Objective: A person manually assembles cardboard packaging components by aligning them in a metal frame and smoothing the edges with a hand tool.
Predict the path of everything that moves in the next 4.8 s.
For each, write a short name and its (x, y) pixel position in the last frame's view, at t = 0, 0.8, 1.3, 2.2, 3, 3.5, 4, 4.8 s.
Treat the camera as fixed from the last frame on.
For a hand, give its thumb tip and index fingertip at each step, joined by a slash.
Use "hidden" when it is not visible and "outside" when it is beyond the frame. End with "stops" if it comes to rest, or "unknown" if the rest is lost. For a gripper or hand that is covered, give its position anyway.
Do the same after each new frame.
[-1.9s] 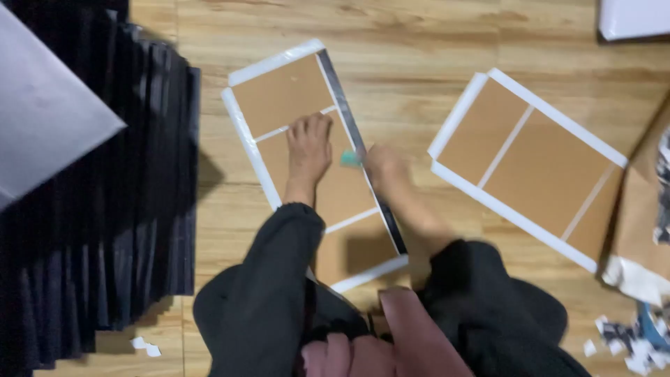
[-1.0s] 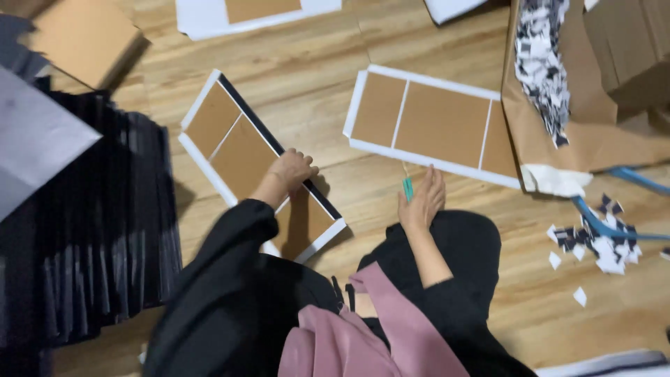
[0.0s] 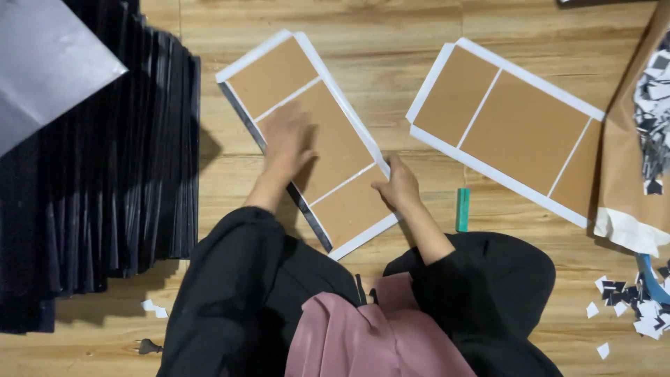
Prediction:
narrow cardboard panel with black folded edges: (311, 145) (300, 134) (294, 136) (296, 141) (304, 152) stops
small green smoothing tool: (463, 209) (463, 209) (366, 139) (349, 133) (328, 122) (336, 118) (305, 67) (290, 55)
left hand: (317, 156)/(307, 116) (342, 163)/(353, 130) (334, 154)/(343, 133) (326, 148)/(338, 125) (306, 117)/(317, 95) (307, 117)/(317, 93) (306, 113)/(313, 97) (300, 109)/(307, 96)
right hand: (372, 188)/(385, 161) (378, 198)/(377, 181) (362, 151)/(365, 136) (355, 143)/(354, 131) (337, 131)/(333, 122) (344, 126)/(349, 117) (311, 78)/(309, 64) (296, 65)/(292, 52)

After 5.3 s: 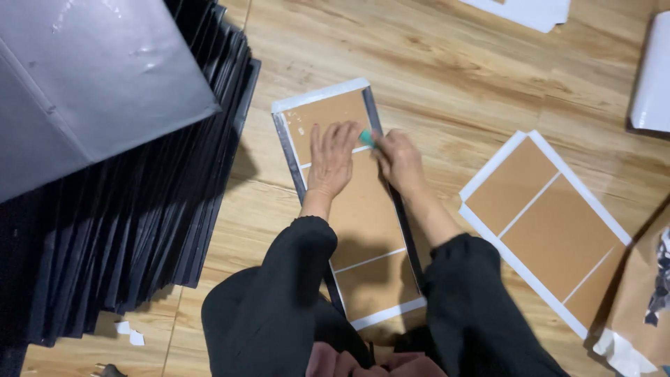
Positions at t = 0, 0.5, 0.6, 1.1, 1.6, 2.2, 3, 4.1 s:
narrow cardboard panel with black folded edges: (354, 207) (354, 208) (348, 204) (351, 199) (386, 213) (368, 202) (349, 233) (358, 224)
small green smoothing tool: (368, 139) (436, 271) (483, 276) (518, 294) (518, 294) (517, 294) (462, 286) (476, 244)
left hand: (346, 153)/(359, 124) (342, 155)/(343, 126) (324, 175)/(294, 154) (316, 219)/(297, 210) (355, 244)/(351, 241) (323, 164)/(337, 148) (384, 303)/(406, 280) (403, 282)/(450, 260)
right hand: (373, 152)/(373, 143) (431, 280)/(445, 267) (478, 294)/(498, 280) (415, 281)/(426, 282) (458, 271)/(459, 260) (487, 299)/(515, 287) (450, 285)/(465, 280) (473, 251)/(491, 235)

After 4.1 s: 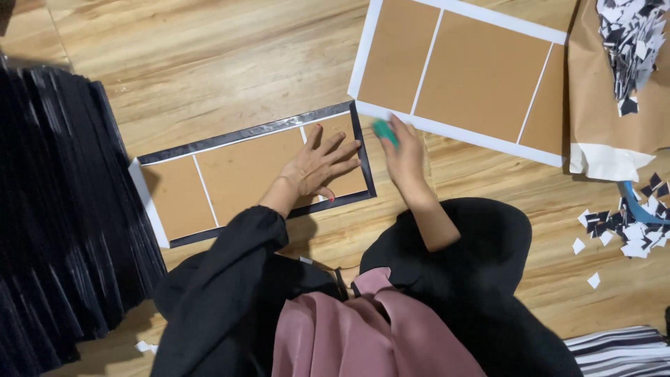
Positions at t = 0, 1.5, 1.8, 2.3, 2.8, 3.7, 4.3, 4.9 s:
narrow cardboard panel with black folded edges: (254, 173) (255, 177) (256, 180) (260, 175) (260, 177) (258, 170) (324, 152) (278, 194)
small green smoothing tool: (385, 132) (368, 185) (398, 189) (436, 166) (435, 164) (434, 172) (438, 178) (443, 184)
left hand: (332, 203)/(362, 161) (331, 200)/(362, 134) (364, 186)/(376, 170) (368, 191)/(375, 178) (365, 176)/(371, 174) (380, 158)/(380, 160) outside (250, 175)/(218, 145)
right hand: (383, 140)/(390, 115) (371, 195)/(369, 186) (395, 205)/(404, 186) (416, 182)/(446, 164) (413, 181)/(446, 160) (420, 174)/(461, 156) (513, 182)/(462, 144) (364, 193)/(383, 165)

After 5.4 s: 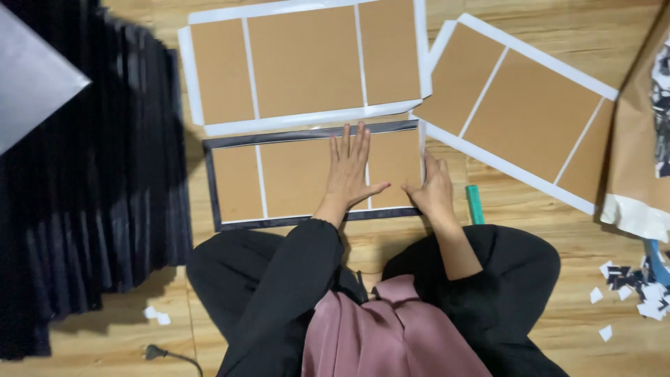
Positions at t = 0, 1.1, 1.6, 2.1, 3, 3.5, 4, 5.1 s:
narrow cardboard panel with black folded edges: (314, 175) (302, 188) (298, 189) (296, 192) (298, 191) (299, 203) (304, 213) (330, 149)
small green smoothing tool: (475, 204) (475, 204) (410, 136) (402, 219) (447, 206) hidden hidden hidden
left hand: (391, 183)/(369, 131) (384, 220)/(403, 153) (387, 218)/(398, 151) (387, 219)/(398, 151) (385, 222)/(381, 155) (376, 244)/(384, 194) (350, 217)/(328, 191) (380, 189)/(389, 161)
right hand: (402, 187)/(425, 149) (405, 217)/(407, 194) (408, 149)/(414, 132) (404, 232)/(407, 217) (443, 226)/(461, 199) (395, 153)/(396, 143) (395, 187)/(399, 173) (508, 211)/(519, 201)

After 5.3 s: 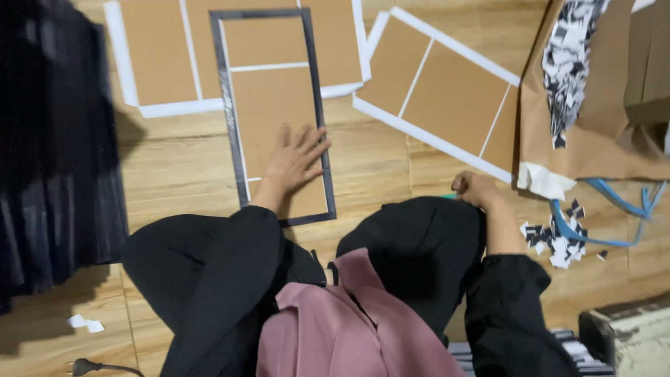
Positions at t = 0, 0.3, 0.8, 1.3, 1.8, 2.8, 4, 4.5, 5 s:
narrow cardboard panel with black folded edges: (275, 120) (273, 118) (259, 118) (261, 117) (258, 123) (260, 123) (257, 119) (261, 122) (262, 127)
small green smoothing tool: (450, 196) (433, 186) (383, 167) (320, 192) (306, 131) (290, 74) (283, 3) (310, 180) (402, 178)
left hand: (324, 171)/(331, 142) (318, 168)/(326, 140) (304, 154)/(311, 130) (294, 151)/(309, 125) (283, 125)/(298, 99) (284, 120)/(285, 99) (279, 118)/(281, 90) (273, 112)/(281, 89) (240, 166)/(214, 163)
right hand: (455, 199)/(457, 188) (432, 192)/(442, 181) (379, 171)/(382, 156) (318, 196)/(319, 191) (306, 137)/(308, 130) (290, 76)/(292, 71) (278, 8)/(282, 1) (306, 186)/(307, 174) (414, 176)/(420, 164)

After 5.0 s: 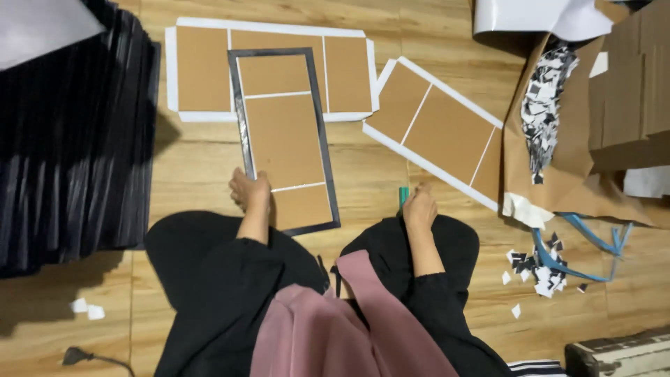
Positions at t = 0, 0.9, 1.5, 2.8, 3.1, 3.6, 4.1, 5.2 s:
narrow cardboard panel with black folded edges: (285, 141) (295, 125) (367, 257) outside hidden hidden hidden hidden
wide cardboard panel with white flaps: (275, 71) (275, 71) (275, 71) (275, 71) (280, 77) (287, 102) (293, 127) (276, 140)
left hand: (261, 173)/(237, 169) (324, 210)/(333, 176) (296, 263)/(327, 247) outside (233, 39)/(224, 4) (304, 130)/(291, 108) (267, 166)/(263, 140) (305, 114)/(323, 107)
right hand: (415, 196)/(420, 186) (336, 173)/(336, 176) (401, 183)/(401, 173) (338, 194)/(350, 169) (365, 120)/(382, 109) (365, 132)/(376, 127) (355, 176)/(368, 174) (330, 167)/(336, 131)

